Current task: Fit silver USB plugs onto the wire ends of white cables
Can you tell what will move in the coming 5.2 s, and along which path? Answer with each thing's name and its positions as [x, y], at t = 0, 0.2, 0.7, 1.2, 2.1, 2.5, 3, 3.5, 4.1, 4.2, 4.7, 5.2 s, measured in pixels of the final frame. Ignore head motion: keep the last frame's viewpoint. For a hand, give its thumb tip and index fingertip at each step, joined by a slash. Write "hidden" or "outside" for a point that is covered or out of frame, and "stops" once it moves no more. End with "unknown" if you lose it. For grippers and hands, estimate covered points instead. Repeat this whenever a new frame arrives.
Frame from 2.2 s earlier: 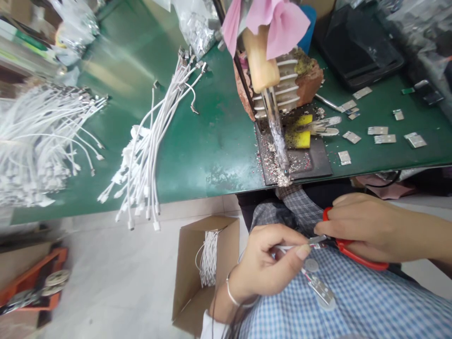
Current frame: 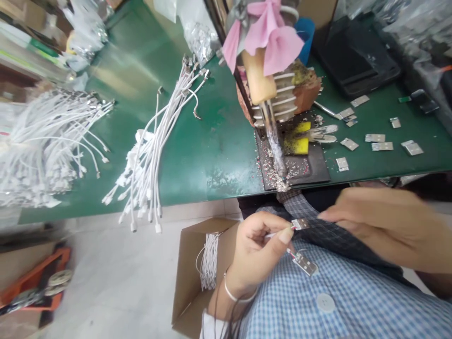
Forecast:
pair of white cables with silver USB plugs: [282, 238] [287, 236] [287, 240] [280, 231] [274, 204] [273, 204] [273, 204] [273, 204] [273, 210] [274, 213] stops
left hand: [293, 233]/[290, 236] [295, 230]/[292, 236] [298, 237]/[295, 243] [290, 222]/[287, 230] [285, 191]/[281, 199] [284, 191]/[281, 199] [284, 190]/[280, 198] [284, 190]/[280, 198] [285, 199]/[281, 206] [286, 202]/[283, 210] [293, 210]/[289, 219] [287, 208]/[288, 217]
right hand: [345, 219]/[326, 219] [308, 218]/[298, 214] [311, 225]/[311, 235] [328, 206]/[309, 204] [311, 197]/[315, 207] [309, 194]/[313, 205] [305, 193]/[313, 203] [303, 193]/[313, 203] [308, 200]/[314, 211] [309, 197]/[314, 208] [309, 205]/[297, 213] [305, 196]/[297, 197]

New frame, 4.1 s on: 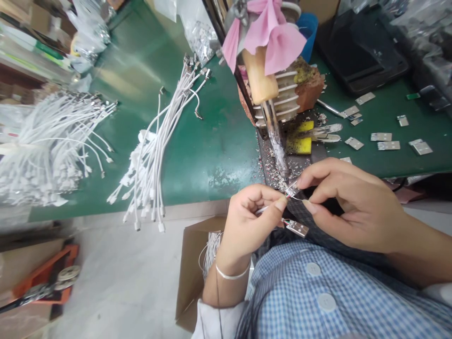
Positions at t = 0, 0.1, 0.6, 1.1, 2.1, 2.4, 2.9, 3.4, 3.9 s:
pair of white cables with silver USB plugs: [274, 211] [275, 214] [279, 218] [277, 217] [274, 201] stops
left hand: [286, 200]/[283, 207] [288, 203]/[285, 211] [295, 211]/[291, 221] [289, 209]/[289, 219] [285, 193]/[287, 201] [285, 194]/[286, 204] [285, 197]/[287, 206] [287, 195]/[289, 205] [288, 198]/[290, 204]
right hand: [310, 201]/[316, 213] [312, 199]/[317, 209] [311, 207]/[299, 214] [307, 197]/[298, 198] [310, 189]/[310, 198] [309, 190]/[313, 201] [309, 193]/[312, 205] [305, 188]/[307, 196] [304, 190]/[304, 198]

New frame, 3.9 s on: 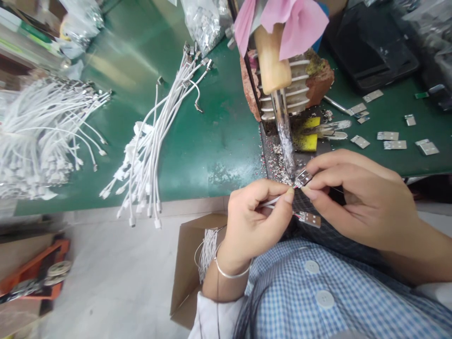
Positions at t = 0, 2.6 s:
left hand: [293, 195]/[294, 202] [254, 258]/[252, 256]

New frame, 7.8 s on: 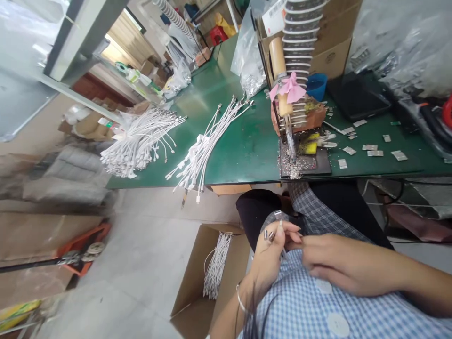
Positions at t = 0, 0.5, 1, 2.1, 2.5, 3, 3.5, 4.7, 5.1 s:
pair of white cables with silver USB plugs: [275, 235] [296, 215] [282, 203] [287, 204] [285, 196] [283, 189] [282, 187] [282, 191] [283, 192]
left hand: [283, 228]/[296, 232] [310, 212]/[313, 230] [294, 199]/[294, 205] [292, 194]/[297, 190] [290, 184]/[294, 181] [288, 176]/[292, 175] [289, 173]/[292, 172] [288, 178]/[292, 178] [290, 178]/[293, 175]
right hand: [313, 270]/[320, 283] [312, 204]/[315, 211] [304, 187]/[306, 198] [304, 180]/[298, 186] [309, 177]/[303, 183] [304, 172]/[302, 173] [303, 170]/[303, 171] [304, 175]/[304, 175] [302, 172]/[302, 172]

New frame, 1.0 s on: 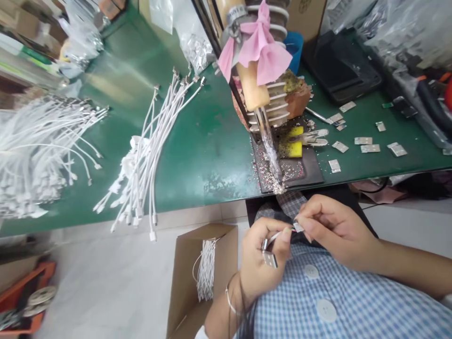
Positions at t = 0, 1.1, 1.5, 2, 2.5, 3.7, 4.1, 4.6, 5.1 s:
pair of white cables with silver USB plugs: [274, 241] [282, 246] [277, 235] [273, 225] [272, 224] [272, 229] stops
left hand: [288, 231]/[288, 237] [283, 224]/[289, 217] [280, 212]/[285, 206] [276, 203]/[281, 200] [278, 201]/[282, 198] [277, 206]/[282, 204] [279, 206]/[282, 201] [279, 204]/[281, 198] [279, 203]/[279, 198]
right hand: [301, 219]/[304, 229] [299, 205]/[292, 214] [306, 204]/[300, 213] [298, 196]/[298, 202] [297, 192]/[299, 200] [298, 199]/[302, 205] [294, 194]/[297, 200] stops

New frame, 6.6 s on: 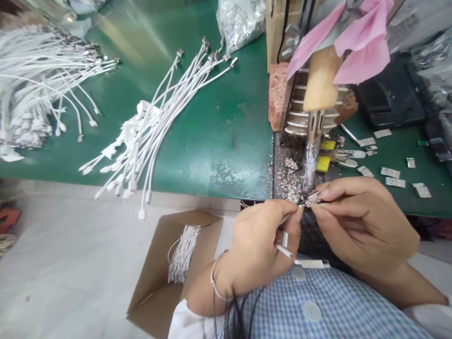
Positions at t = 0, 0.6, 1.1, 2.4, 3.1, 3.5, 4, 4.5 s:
pair of white cables with silver USB plugs: [285, 243] [285, 247] [282, 252] [294, 227] [293, 218] [292, 219] [292, 218] [294, 221]
left hand: [297, 214]/[297, 214] [295, 220]/[296, 220] [295, 231]/[289, 246] [290, 223]/[296, 227] [290, 216]/[294, 217] [290, 218]/[294, 220] [289, 218]/[294, 218] [290, 223]/[293, 222]
right hand: [315, 207]/[318, 214] [315, 212]/[319, 220] [339, 259]/[346, 271] [332, 227]/[325, 234] [319, 208]/[322, 217] [315, 206]/[316, 214] [319, 211]/[321, 220] [317, 219]/[320, 227]

